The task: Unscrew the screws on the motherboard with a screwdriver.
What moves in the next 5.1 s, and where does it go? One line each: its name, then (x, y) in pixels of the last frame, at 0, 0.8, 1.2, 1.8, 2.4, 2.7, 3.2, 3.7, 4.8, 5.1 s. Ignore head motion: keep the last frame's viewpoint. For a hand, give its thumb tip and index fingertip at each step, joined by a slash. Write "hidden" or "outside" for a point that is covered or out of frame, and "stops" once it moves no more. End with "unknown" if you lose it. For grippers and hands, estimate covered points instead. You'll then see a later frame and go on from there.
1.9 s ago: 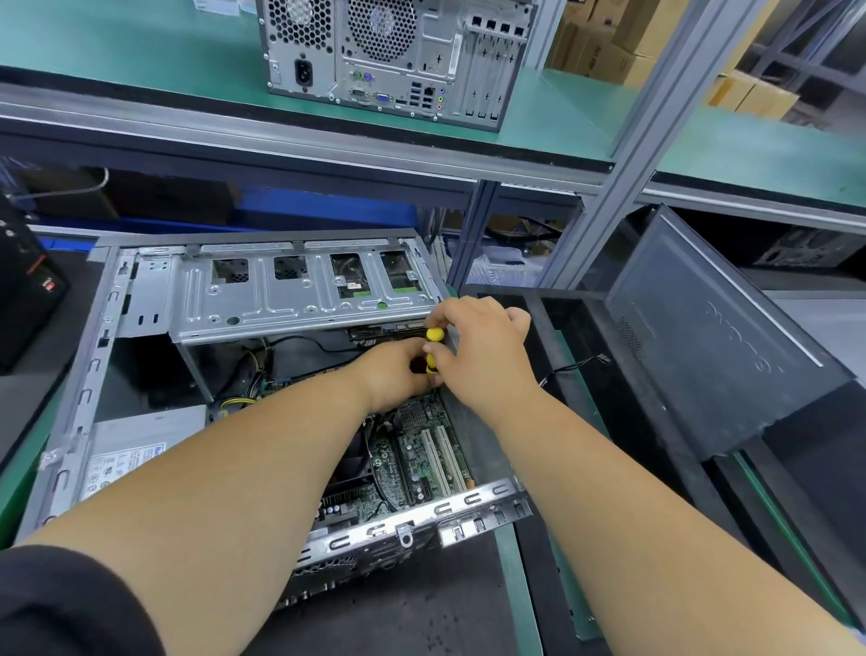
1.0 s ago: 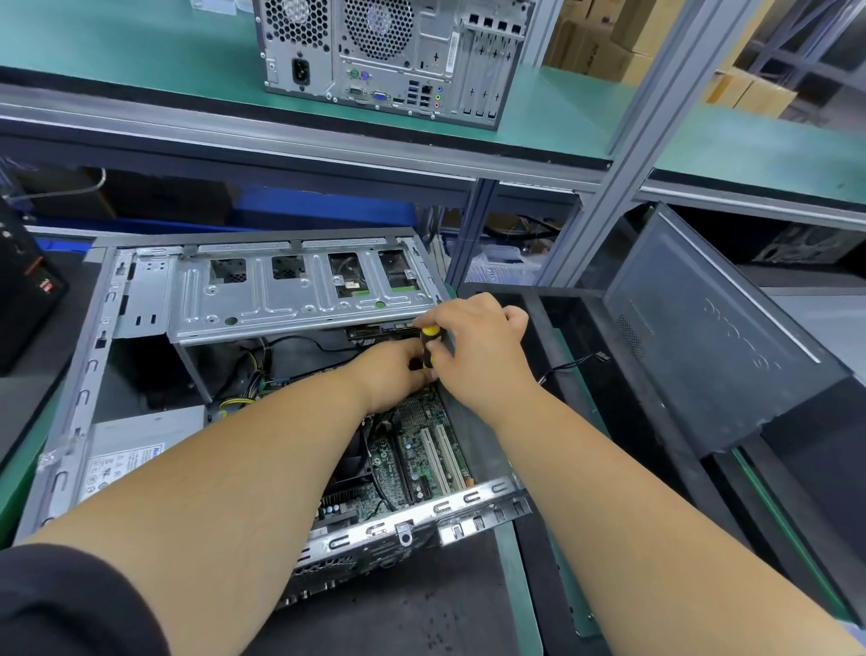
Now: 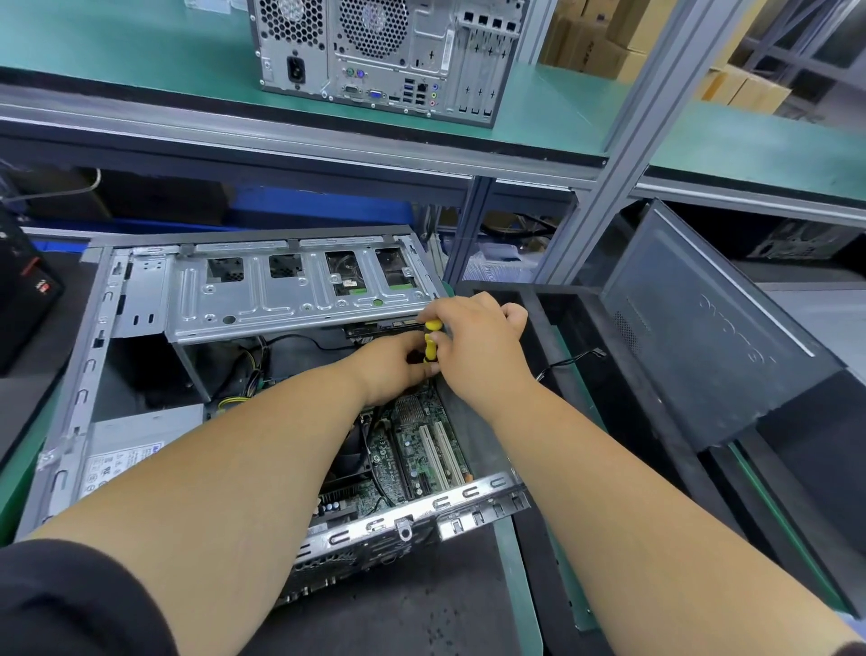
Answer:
yellow and black screwdriver: (430, 350) (433, 336) (427, 359) (427, 358) (422, 352) (423, 346) (521, 298) (648, 355) (543, 339) (413, 328)
left hand: (437, 366)/(436, 347) (431, 369)/(427, 366) (421, 393)/(424, 360) (409, 395)/(424, 385) (414, 398)/(411, 384) (414, 389)/(399, 384) (424, 403)/(410, 402) (584, 426)/(589, 423) (459, 366)/(459, 377) (271, 361)/(293, 361)
right hand: (440, 330)/(421, 316) (424, 336)/(421, 312) (432, 332)/(424, 317) (431, 340)/(420, 325) (433, 331)/(423, 313) (437, 326)/(427, 305) (574, 272)/(574, 272) (694, 345)/(686, 338) (563, 318)/(563, 309) (428, 306)/(429, 298)

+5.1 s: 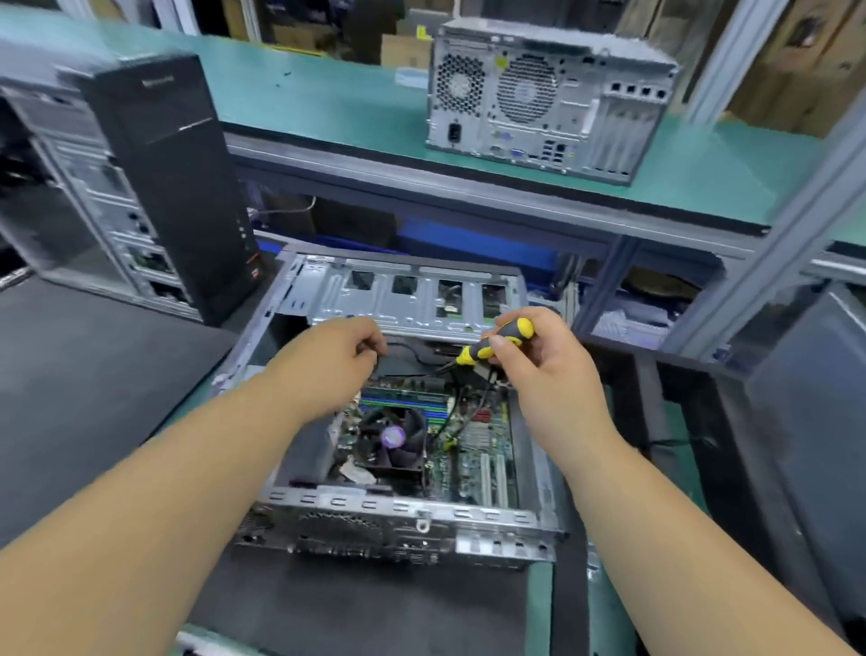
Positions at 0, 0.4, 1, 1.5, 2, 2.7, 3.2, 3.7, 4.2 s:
yellow and black screwdriver: (476, 352) (367, 340) (347, 371) (347, 371) (344, 372) stops
left hand: (368, 353)/(384, 357) (345, 381)/(348, 384) (338, 387)/(323, 387) (330, 386)/(322, 386) (328, 388)/(323, 387) (337, 385)/(329, 383) (335, 391)/(332, 385) (338, 380)/(333, 374) (336, 380)/(332, 375)
right hand: (494, 335)/(496, 329) (364, 321)/(372, 317) (339, 358)/(347, 347) (340, 358)/(350, 349) (342, 363)/(338, 351) (331, 355)/(350, 345) (335, 352)/(347, 342) (335, 357)/(341, 343) (337, 360)/(333, 341)

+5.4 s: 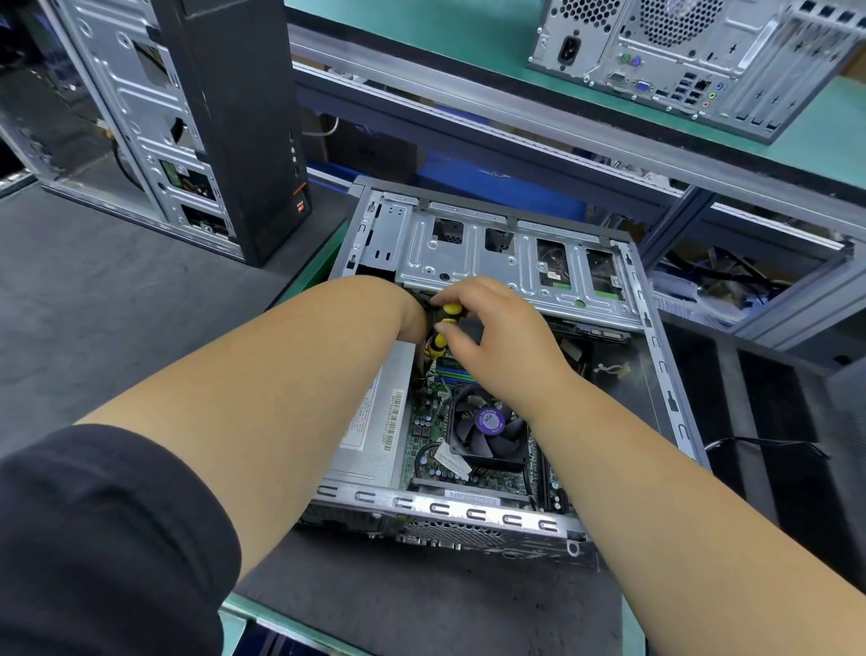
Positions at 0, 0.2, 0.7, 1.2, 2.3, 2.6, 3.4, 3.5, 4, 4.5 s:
left hand: (410, 356)/(407, 340) (408, 357)/(405, 341) (401, 348)/(395, 342) (405, 348)/(402, 341) (411, 358)/(407, 340) (404, 348)/(397, 345) (403, 354)/(395, 341) (407, 341)/(400, 333) (403, 340)/(396, 335) (417, 363)/(409, 342)
right hand: (442, 325)/(435, 303) (441, 324)/(433, 303) (441, 326)/(439, 307) (436, 328)/(437, 306) (443, 325)/(435, 299) (434, 326)/(443, 300) (445, 328)/(432, 296) (431, 330)/(425, 295) (432, 333)/(425, 290) (447, 323)/(437, 283)

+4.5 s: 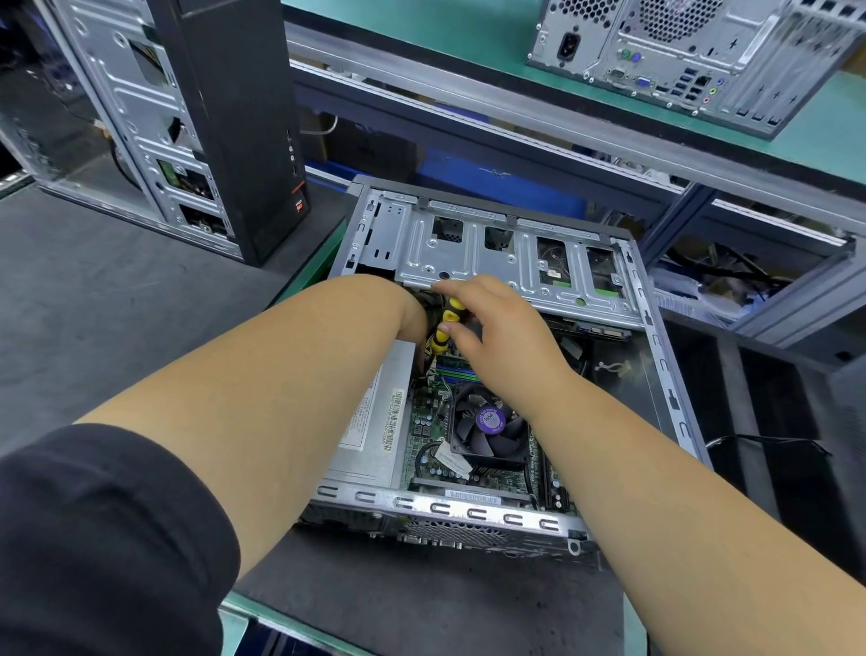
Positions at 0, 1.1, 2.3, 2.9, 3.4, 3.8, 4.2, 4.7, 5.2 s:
right hand: (447, 322)/(437, 282) (444, 327)/(432, 294) (458, 334)/(437, 301) (446, 325)/(442, 303) (441, 330)/(436, 310) (443, 329)/(438, 308) (444, 331)/(436, 310) (434, 325)/(439, 308) (439, 322)/(435, 299)

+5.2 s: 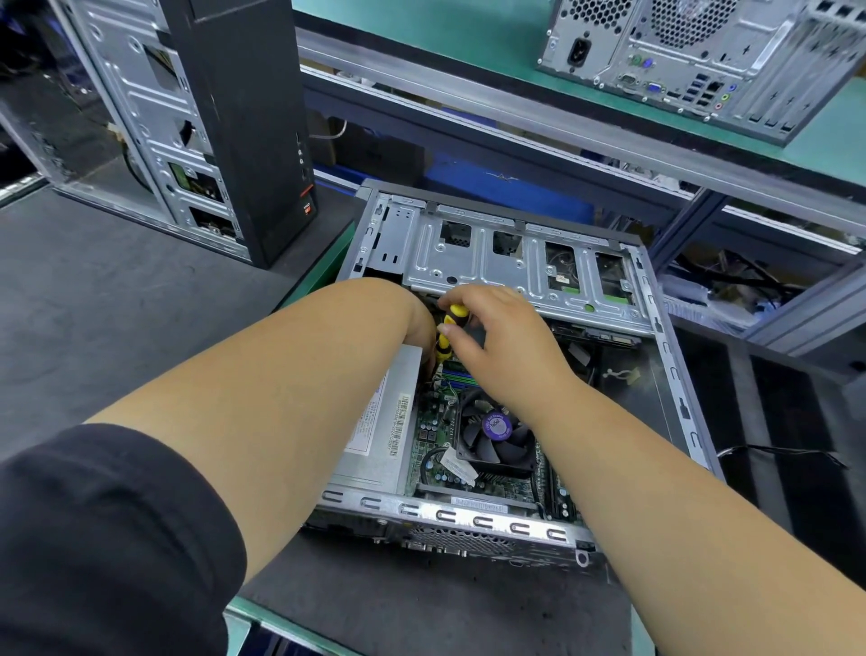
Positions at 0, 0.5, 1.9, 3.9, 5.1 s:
right hand: (446, 327)/(442, 304) (450, 328)/(440, 294) (459, 331)/(442, 304) (447, 338)/(446, 308) (455, 344)/(446, 320)

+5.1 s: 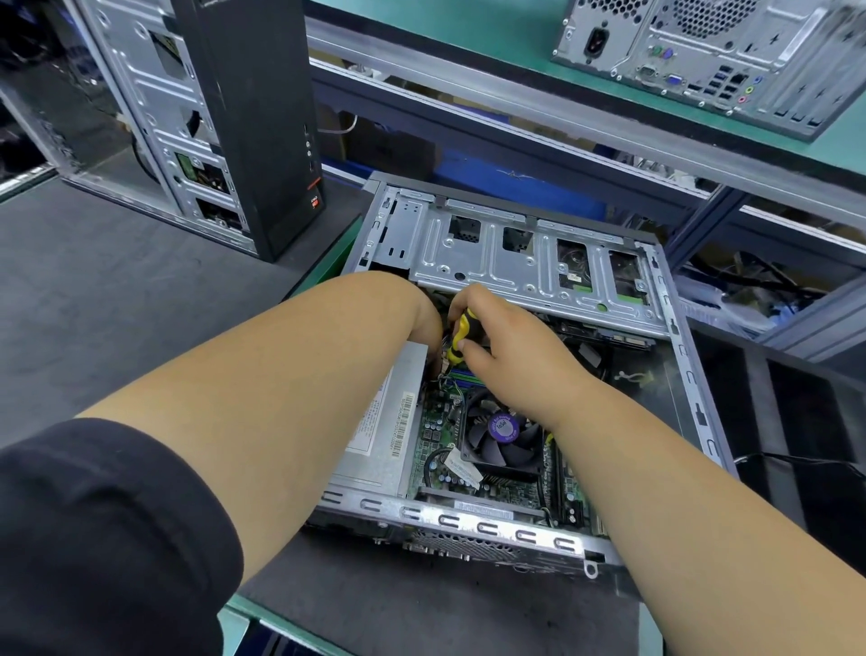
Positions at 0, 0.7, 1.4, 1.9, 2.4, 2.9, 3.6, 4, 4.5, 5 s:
yellow and black screwdriver: (457, 341) (457, 339) (458, 347) (454, 344) (455, 346) (460, 335) (458, 342) (468, 333) (647, 272) outside
left hand: (421, 361)/(415, 358) (418, 359)/(414, 358) (421, 364)/(416, 356) (424, 362)/(410, 352) (416, 358)/(407, 352) (422, 343)/(402, 344) (407, 342)/(398, 342) (415, 348)/(405, 343) (495, 341)/(513, 320) (689, 375)/(678, 389)
right hand: (462, 342)/(453, 318) (459, 341)/(454, 317) (468, 349)/(453, 334) (451, 333)/(442, 303) (456, 321)/(461, 302) (443, 324)/(473, 314) (453, 328)/(465, 305) (466, 313)/(477, 296) (675, 228)/(703, 228) outside

